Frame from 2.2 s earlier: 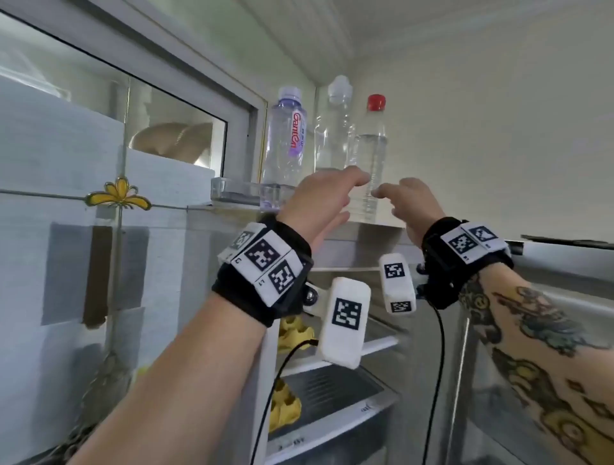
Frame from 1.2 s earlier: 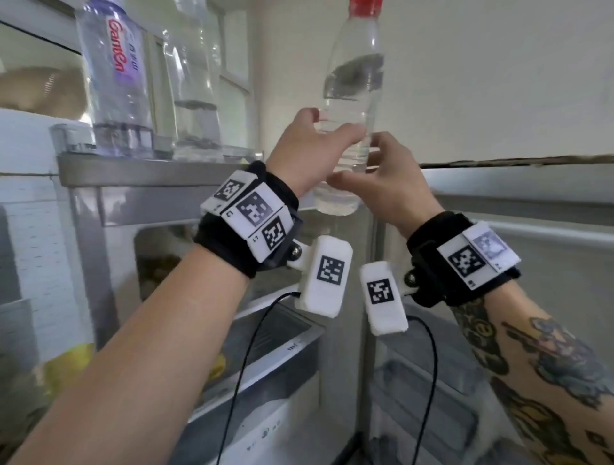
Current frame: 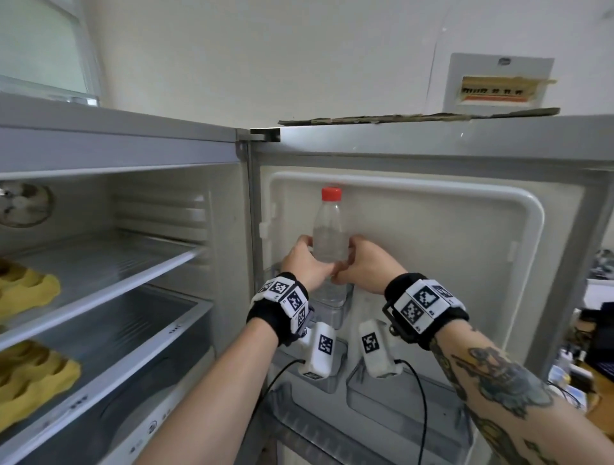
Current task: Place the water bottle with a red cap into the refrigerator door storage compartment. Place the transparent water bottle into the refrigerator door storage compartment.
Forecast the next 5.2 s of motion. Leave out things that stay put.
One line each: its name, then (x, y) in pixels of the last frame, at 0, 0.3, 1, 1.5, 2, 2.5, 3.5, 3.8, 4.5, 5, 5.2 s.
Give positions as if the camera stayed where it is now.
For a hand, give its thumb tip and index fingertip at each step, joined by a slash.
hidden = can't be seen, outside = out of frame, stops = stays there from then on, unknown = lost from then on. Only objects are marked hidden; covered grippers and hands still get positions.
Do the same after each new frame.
transparent bottle with white sports cap: outside outside outside outside outside outside (274, 195) (291, 220) (303, 240) stops
left hand: (352, 263)/(323, 246) (358, 264)/(328, 246) (342, 252)/(313, 240) (204, 134)/(191, 130) outside outside (298, 215)/(263, 206) (310, 243)/(283, 229) (320, 261)/(292, 246) (317, 272)/(291, 248) (314, 273)/(291, 247)
right hand: (333, 281)/(340, 257) (336, 281)/(347, 269) (352, 257)/(363, 241) (218, 162)/(227, 151) outside outside (281, 241)/(297, 204) (315, 244)/(317, 236) (323, 272)/(347, 249) stops

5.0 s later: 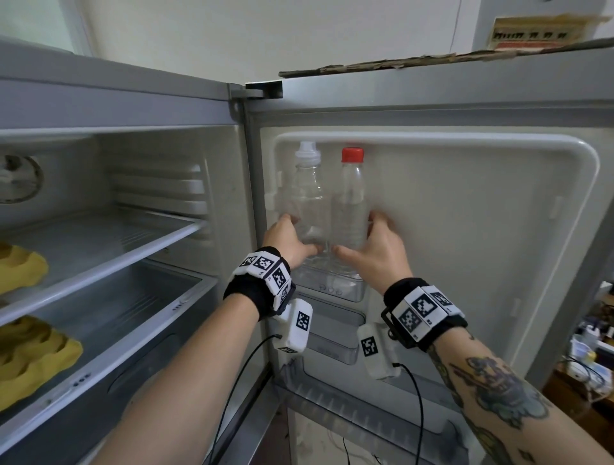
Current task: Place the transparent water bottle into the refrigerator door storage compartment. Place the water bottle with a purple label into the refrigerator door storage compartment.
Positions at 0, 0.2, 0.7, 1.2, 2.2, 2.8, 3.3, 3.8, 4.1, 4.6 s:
water bottle with purple label: outside outside outside outside outside (208, 98) (293, 210) (306, 207) (268, 193) (271, 202)
left hand: (323, 247)/(295, 220) (320, 248)/(295, 220) (326, 247)/(288, 218) (194, 135)/(161, 105) outside (240, 121)/(206, 114) (314, 223)/(286, 215) (326, 223)/(297, 208) (289, 208)/(262, 198) (290, 214)/(262, 208)
right hand: (331, 248)/(360, 225) (331, 246)/(360, 223) (334, 248)/(374, 213) (199, 183)/(219, 138) outside (195, 149)/(213, 103) (341, 246)/(347, 229) (346, 265)/(369, 236) (346, 264)/(367, 236) (346, 265)/(370, 231)

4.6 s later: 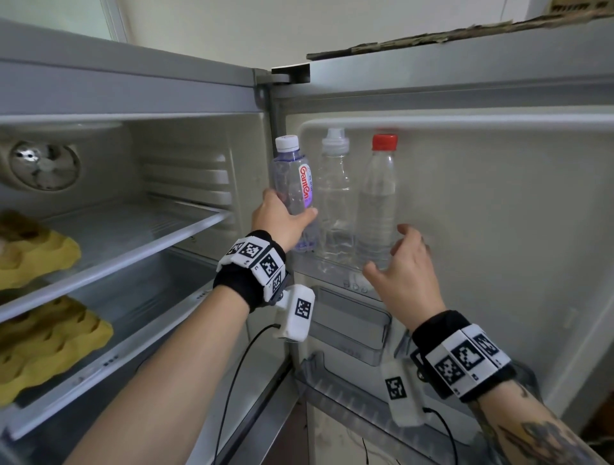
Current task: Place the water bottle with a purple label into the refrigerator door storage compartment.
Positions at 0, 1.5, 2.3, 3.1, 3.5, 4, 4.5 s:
left hand: (313, 206)/(285, 199) (318, 224)/(295, 213) (313, 241)/(284, 226) (312, 213)/(284, 188) (312, 222)/(289, 190) (313, 225)/(288, 194) (313, 227)/(289, 196)

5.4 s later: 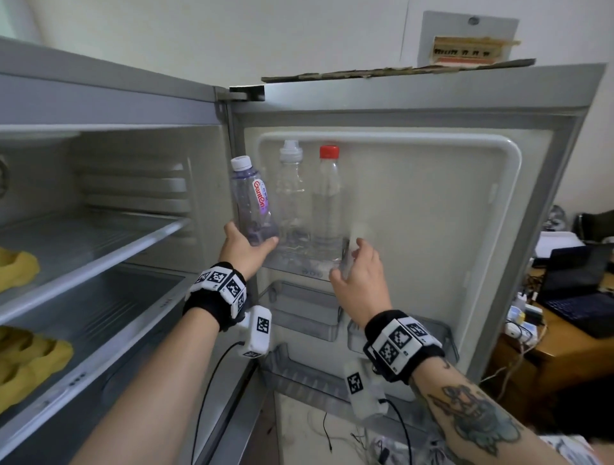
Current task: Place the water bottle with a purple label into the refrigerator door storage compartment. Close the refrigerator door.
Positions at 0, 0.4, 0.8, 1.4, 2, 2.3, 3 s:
refrigerator door: (379, 244) (379, 244) (379, 244) (387, 241) (388, 283) (312, 315) (205, 342)
left hand: (275, 237)/(236, 223) (324, 247)/(305, 231) (487, 267)/(483, 232) (542, 280)/(540, 247) (533, 387)/(523, 333) outside/(434, 421) outside
right hand: (338, 268)/(359, 238) (365, 278)/(386, 253) (496, 279)/(522, 266) (533, 285)/(505, 283) (517, 369)/(514, 370) outside outside

